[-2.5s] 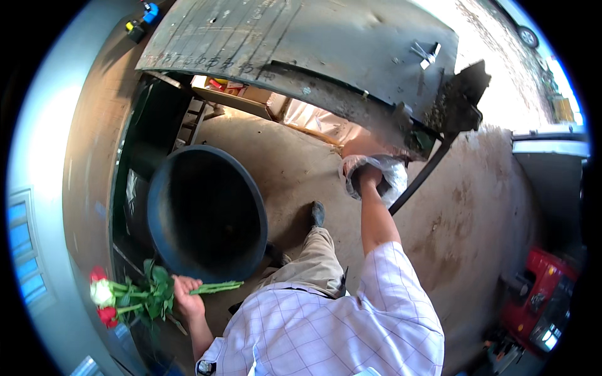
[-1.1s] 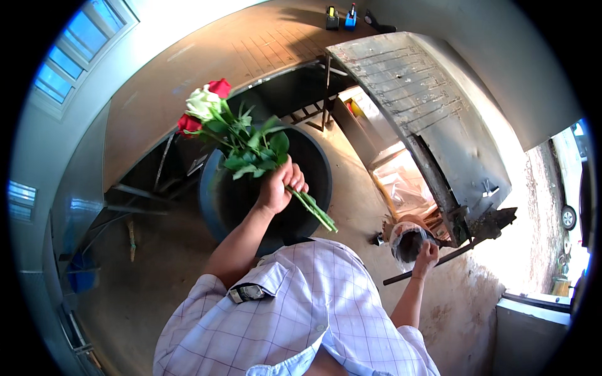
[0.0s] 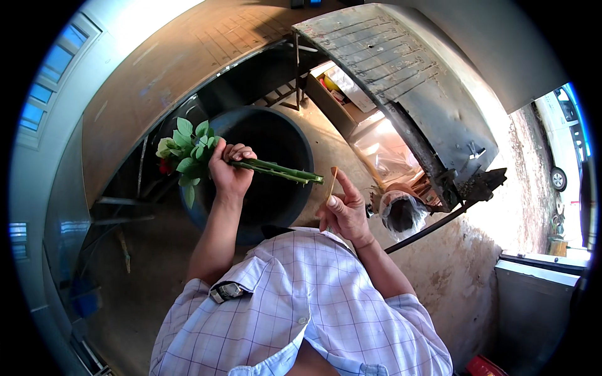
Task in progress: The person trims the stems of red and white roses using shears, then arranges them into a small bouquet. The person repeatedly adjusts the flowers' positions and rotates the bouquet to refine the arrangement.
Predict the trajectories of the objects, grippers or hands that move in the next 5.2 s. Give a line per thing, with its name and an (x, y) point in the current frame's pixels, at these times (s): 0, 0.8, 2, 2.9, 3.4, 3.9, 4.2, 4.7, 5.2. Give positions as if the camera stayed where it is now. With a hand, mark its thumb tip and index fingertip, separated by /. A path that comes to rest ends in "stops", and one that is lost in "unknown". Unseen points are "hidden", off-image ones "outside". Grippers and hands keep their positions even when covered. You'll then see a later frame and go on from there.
bouquet of red and white roses: (212, 158) (219, 169) (220, 145) (202, 141) (216, 137) (218, 144) (229, 147) (201, 137) (209, 134)
tan rubber band: (332, 183) (299, 194) (260, 180) (262, 189) (279, 184) (284, 185) (282, 174) (269, 176) (264, 190)
left hand: (222, 138)/(223, 160) (233, 153)/(232, 173) (262, 153)/(273, 158) (231, 135)/(239, 155) (244, 137)/(250, 154) (244, 139)/(246, 159) (249, 135)/(250, 151) (229, 126)/(236, 146) (234, 134)/(242, 150)
right hand: (330, 199)/(329, 168) (296, 213)/(301, 178) (274, 145)/(273, 149) (287, 195)/(278, 200) (294, 235)/(293, 192) (301, 221)/(312, 178) (292, 204)/(300, 176) (279, 201)/(274, 199) (291, 227)/(282, 211)

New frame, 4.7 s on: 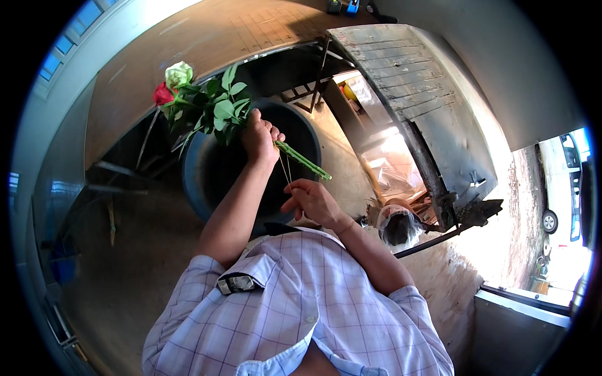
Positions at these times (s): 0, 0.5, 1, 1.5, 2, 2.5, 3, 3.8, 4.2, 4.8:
bouquet of red and white roses: (226, 115) (233, 113) (236, 126) (250, 125) (265, 132) (257, 102) (247, 108) (248, 124) (254, 131) (253, 122)
tan rubber band: (286, 166) (280, 179) (288, 182) (302, 179) (309, 175) (299, 166) (312, 176) (302, 179) (294, 179) hidden
left hand: (256, 110)/(259, 130) (258, 119)/(263, 136) (261, 129)/(260, 143) (274, 128)/(269, 140) (289, 132)/(283, 146) (282, 116)/(282, 133) (283, 117)/(280, 138) (283, 134)/(277, 152) (288, 143)/(294, 149) (298, 144)/(301, 153)
right hand: (293, 192)/(286, 190) (300, 220)/(294, 202) (311, 211)/(308, 171) (313, 209)/(335, 168) (318, 174)/(319, 163) (329, 178)/(321, 163) (317, 205)/(322, 176) (311, 183)/(308, 149) (305, 157)/(304, 137) (290, 179)/(292, 172)

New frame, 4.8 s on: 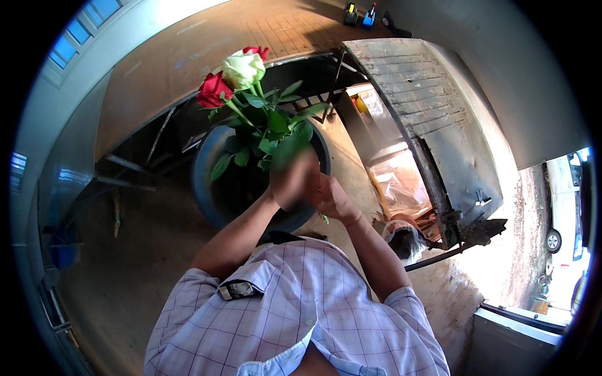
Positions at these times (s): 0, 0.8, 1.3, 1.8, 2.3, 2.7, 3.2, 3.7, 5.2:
bouquet of red and white roses: (268, 132) (305, 136) (370, 193) (349, 199) (354, 191) (349, 183) (345, 195) (344, 204) (296, 167)
left hand: (310, 157)/(313, 166) (338, 178)/(333, 174) (339, 207)/(353, 151) (339, 226)/(346, 205) (350, 212)/(351, 194) (344, 200)/(344, 183) (331, 218)/(331, 195) (331, 223)/(336, 203) (307, 212)/(309, 197)
right hand: (300, 190)/(303, 184) (315, 187)/(315, 176) (333, 203)/(333, 189) (335, 215)/(337, 203) (369, 220)/(375, 205) (346, 201)/(353, 182) (345, 211)/(354, 185) (357, 209)/(349, 190) (315, 190)/(324, 155)

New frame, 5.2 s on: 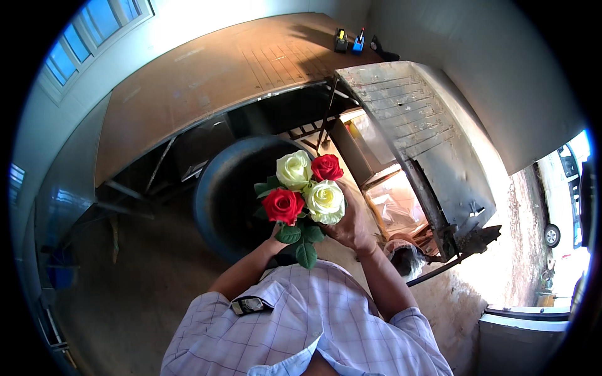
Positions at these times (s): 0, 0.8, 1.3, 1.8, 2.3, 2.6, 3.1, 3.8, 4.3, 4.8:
bouquet of red and white roses: (301, 197) (301, 229) (302, 235) (310, 236) (298, 226) (265, 236) (211, 324) outside outside outside
left hand: (311, 238)/(312, 224) (310, 238)/(310, 224) (317, 243)/(318, 229) (319, 239)/(319, 226) (292, 246)/(292, 235) (265, 259)/(263, 246) unknown
right hand: (323, 219)/(329, 186) (317, 250)/(321, 211) (320, 244)/(317, 233) (322, 257)/(327, 231) (306, 240)/(307, 215) (270, 253)/(263, 237) (233, 322)/(225, 323) outside outside outside

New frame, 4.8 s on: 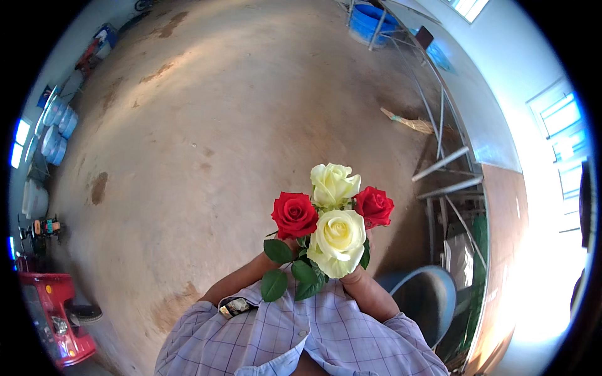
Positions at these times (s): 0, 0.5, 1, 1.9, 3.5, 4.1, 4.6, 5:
bouquet of red and white roses: (326, 226) (300, 128) (218, 74) (172, 42) (157, 19) (141, 27) (133, 30) (133, 21)
right hand: (321, 241)/(340, 216) (307, 150)/(310, 124) (222, 58)/(220, 55) (173, 49)/(169, 46) (158, 12)/(156, 14) (158, 17)/(159, 16) (164, 22)/(165, 23) (150, 16)/(150, 16)

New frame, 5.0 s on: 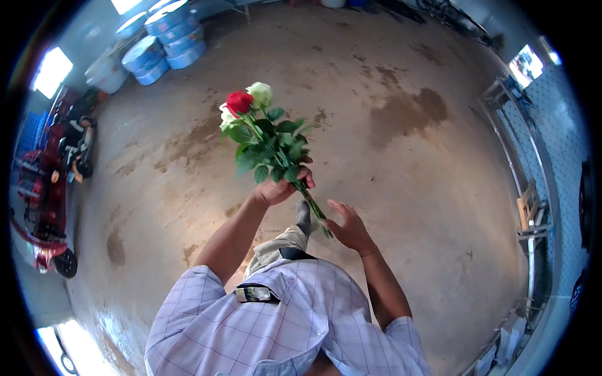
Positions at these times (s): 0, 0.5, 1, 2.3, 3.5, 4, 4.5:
bouquet of red and white roses: (271, 150) (342, 57) (369, 20) (396, 14) (457, 93) (446, 140) (434, 113)
tan rubber band: hidden (365, 94) (387, 44) (400, 35) hidden hidden hidden
left hand: (302, 172)/(310, 161) (366, 68)/(371, 70) (381, 28)/(382, 28) (402, 14)/(412, 23) (426, 99)/(424, 99) (425, 108)/(429, 107) (422, 109)/(428, 110)
right hand: (328, 218)/(335, 200) (372, 117)/(372, 126) (414, 73)/(400, 76) (404, 65)/(398, 68) (416, 106)/(417, 105) (411, 122)/(417, 121) (412, 120)/(418, 118)

